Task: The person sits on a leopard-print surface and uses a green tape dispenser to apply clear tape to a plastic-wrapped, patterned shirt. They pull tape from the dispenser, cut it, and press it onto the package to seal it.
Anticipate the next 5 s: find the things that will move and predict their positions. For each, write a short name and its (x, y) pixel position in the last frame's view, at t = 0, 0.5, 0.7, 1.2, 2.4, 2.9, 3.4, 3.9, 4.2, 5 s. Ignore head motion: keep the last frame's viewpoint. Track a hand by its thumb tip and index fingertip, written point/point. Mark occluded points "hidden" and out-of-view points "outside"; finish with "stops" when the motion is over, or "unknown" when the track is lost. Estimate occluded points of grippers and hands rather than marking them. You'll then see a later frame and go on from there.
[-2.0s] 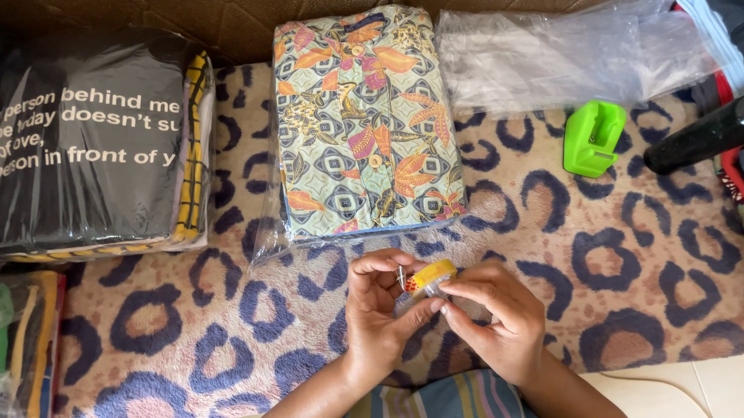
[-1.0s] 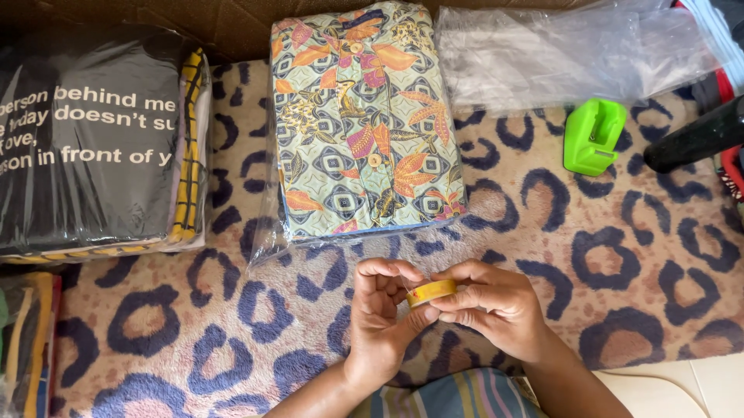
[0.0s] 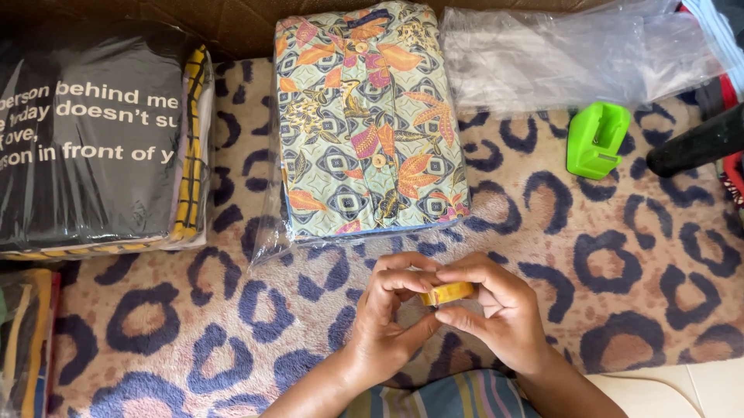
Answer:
yellow tape roll: (448, 294) (434, 274) (445, 295) (432, 283) (423, 290) (428, 291) (426, 289) (433, 289) (437, 286) (447, 334)
clear plastic tape spool hub: (461, 289) (475, 276) hidden hidden (428, 290) (429, 295) (427, 292) hidden hidden (447, 323)
left hand: (439, 309)/(424, 287) (423, 294)/(384, 253) (430, 295)/(398, 257) (424, 281)/(389, 251) (418, 279)/(399, 272) (421, 282)/(406, 271) (424, 283)/(408, 274) (437, 292)/(365, 248) (437, 302)/(428, 260) (422, 344)/(438, 327)
right hand: (442, 318)/(442, 275) (481, 282)/(481, 265) (477, 265)/(467, 263) (447, 281)/(423, 251) (450, 301)/(435, 273) (441, 302)/(434, 273) (438, 299)/(433, 265) (439, 296)/(427, 269) (446, 295)/(445, 266) (457, 332)/(451, 309)

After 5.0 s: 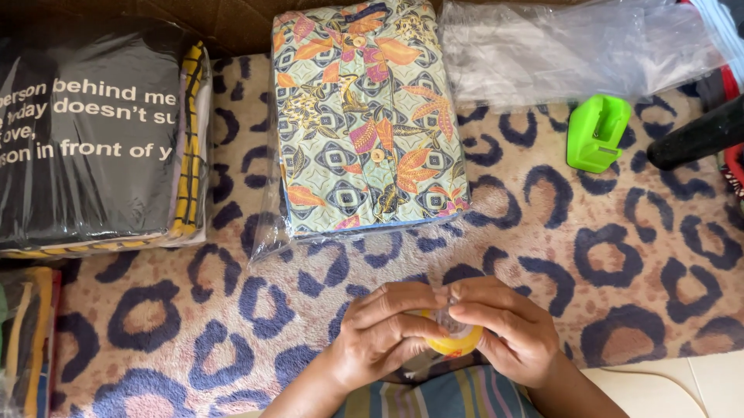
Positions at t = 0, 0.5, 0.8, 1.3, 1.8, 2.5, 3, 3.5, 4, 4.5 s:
yellow tape roll: (452, 333) (455, 335) (444, 292) (439, 275) (429, 274) (439, 275) (436, 276) (439, 279) stops
clear plastic tape spool hub: (452, 322) (456, 319) (445, 303) (438, 286) (434, 282) (441, 286) (438, 286) hidden hidden hidden
left hand: (428, 344)/(444, 326) (434, 343)/(437, 317) (436, 299)/(424, 277) (433, 282)/(426, 252) (426, 279)/(420, 251) (436, 286)/(428, 259) (436, 289)/(426, 259) (438, 292)/(430, 264) stops
right hand: (462, 330)/(456, 307) (466, 338)/(454, 305) (448, 311)/(449, 267) (446, 287)/(442, 260) (433, 295)/(437, 252) (451, 286)/(455, 268) (450, 286)/(451, 271) (457, 285)/(448, 271) (451, 290)/(445, 273) (454, 288)/(450, 275)

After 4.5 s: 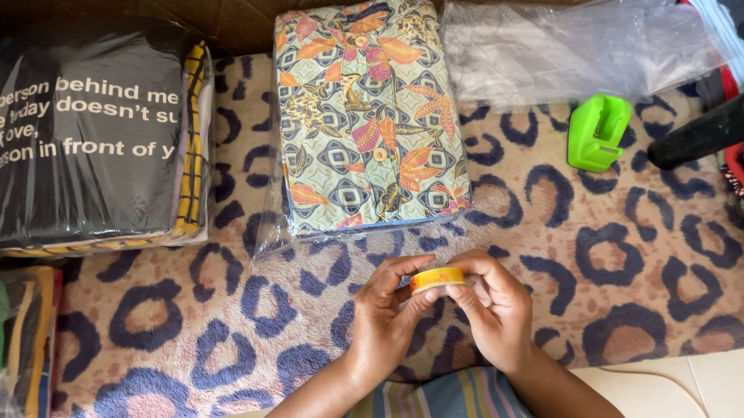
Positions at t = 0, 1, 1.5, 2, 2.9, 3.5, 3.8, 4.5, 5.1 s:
yellow tape roll: (437, 280) (441, 285) (444, 283) (445, 280) (453, 271) (468, 256) (507, 251) (491, 248) (489, 240)
clear plastic tape spool hub: hidden hidden hidden (447, 290) (454, 281) (468, 265) (473, 262) (488, 255) (488, 249)
left hand: (434, 292)/(429, 261) (440, 294)/(434, 263) (442, 302)/(432, 264) (441, 299)/(438, 272) (446, 286)/(443, 262) (460, 268)/(454, 251) (496, 262)/(500, 199) (503, 264)/(493, 227) (487, 250)/(495, 225)
right hand: (454, 285)/(451, 272) (458, 293)/(455, 276) (460, 289)/(444, 267) (459, 289)/(447, 268) (462, 285)/(462, 266) (477, 267)/(481, 249) (514, 251)/(484, 238) (509, 275)/(521, 216) (494, 262)/(501, 235)

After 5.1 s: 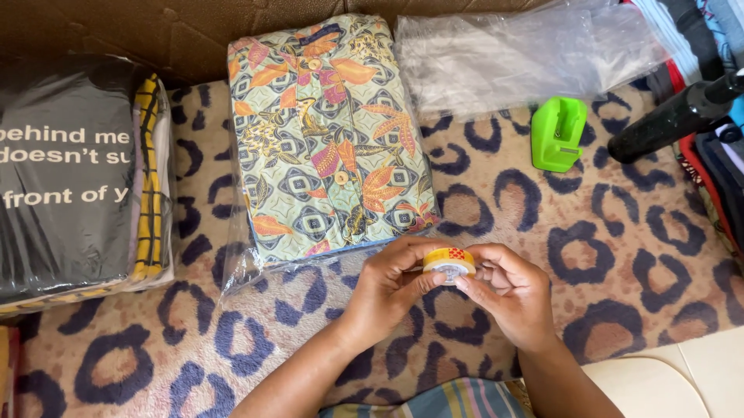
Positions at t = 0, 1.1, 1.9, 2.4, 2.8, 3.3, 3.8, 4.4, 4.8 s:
yellow tape roll: (449, 262) (447, 263) (462, 315) (456, 283) (457, 272) (456, 262) (454, 260) (615, 130) (573, 109)
clear plastic tape spool hub: (449, 272) (447, 272) (467, 300) (459, 273) (456, 281) (456, 269) (452, 266) (611, 130) (568, 109)
left hand: (444, 276)/(451, 249) (438, 274)/(435, 248) (450, 311)/(459, 297) (447, 293)/(449, 269) (449, 283)/(448, 261) (455, 273)/(448, 252) (449, 266)/(447, 243) (455, 280)/(458, 251) (453, 279)/(458, 253)
right hand: (457, 283)/(462, 255) (457, 278)/(464, 253) (469, 315)/(480, 301) (465, 294)/(467, 272) (463, 288)/(466, 265) (465, 273)/(470, 251) (461, 277)/(469, 252) (617, 131)/(637, 124) (576, 107)/(591, 92)

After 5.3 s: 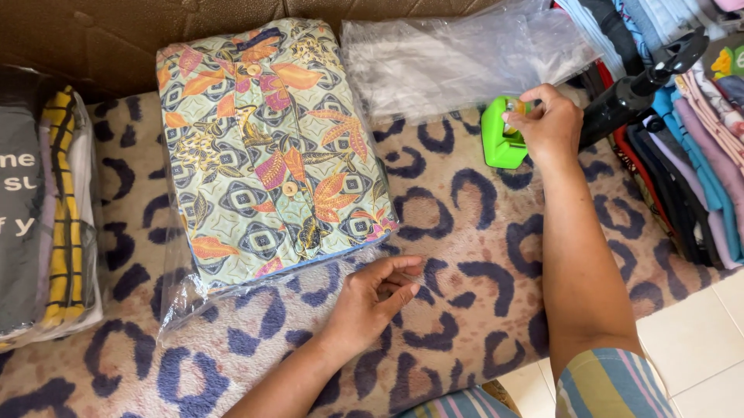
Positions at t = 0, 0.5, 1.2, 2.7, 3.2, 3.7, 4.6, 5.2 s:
left hand: (418, 288)/(421, 262) (419, 289)/(423, 263) (418, 289)/(423, 263) (504, 179)/(494, 135) (506, 173)/(503, 127) (511, 176)/(505, 132) (523, 166)/(495, 102) (515, 170)/(503, 98)
right hand: (506, 116)/(520, 103) (512, 137)/(521, 99) (519, 115)/(522, 107) (527, 123)/(533, 122) (534, 117)/(538, 118) (538, 111)/(537, 113) (539, 112)/(539, 113) (527, 114)/(529, 115)

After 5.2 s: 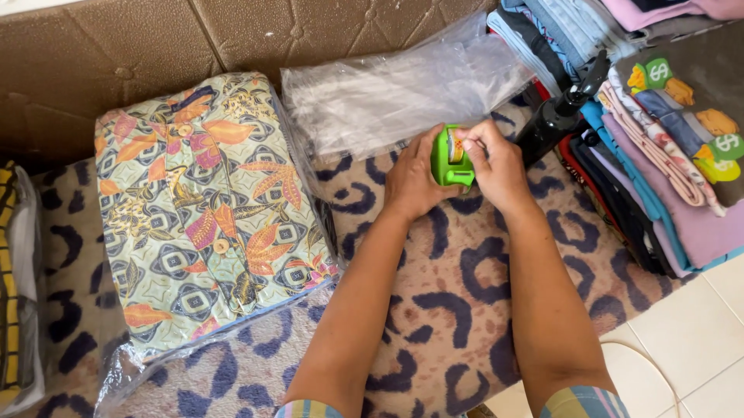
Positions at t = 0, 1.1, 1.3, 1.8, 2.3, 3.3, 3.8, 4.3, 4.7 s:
yellow tape roll: (457, 146) (456, 143) (458, 143) (458, 145) (455, 143) (454, 143) (456, 146) (417, 187) (415, 270)
green tape dispenser: (453, 157) (450, 156) (453, 157) (455, 156) (451, 157) (452, 157) (453, 160) (426, 194) (421, 281)
left hand: (465, 193)/(443, 125) (460, 189)/(450, 119) (460, 193)/(461, 128) (463, 189)/(450, 143) (460, 189)/(448, 124) (457, 190)/(448, 128) (461, 200)/(447, 120) (456, 218)/(396, 160) (424, 311)/(403, 241)
right hand: (465, 140)/(468, 140) (464, 176)/(476, 177) (470, 171)/(478, 173) (470, 141)/(470, 146) (466, 168)/(474, 172) (463, 177)/(471, 178) (475, 175)/(482, 176) (475, 200)/(478, 203) (469, 310)/(465, 305)

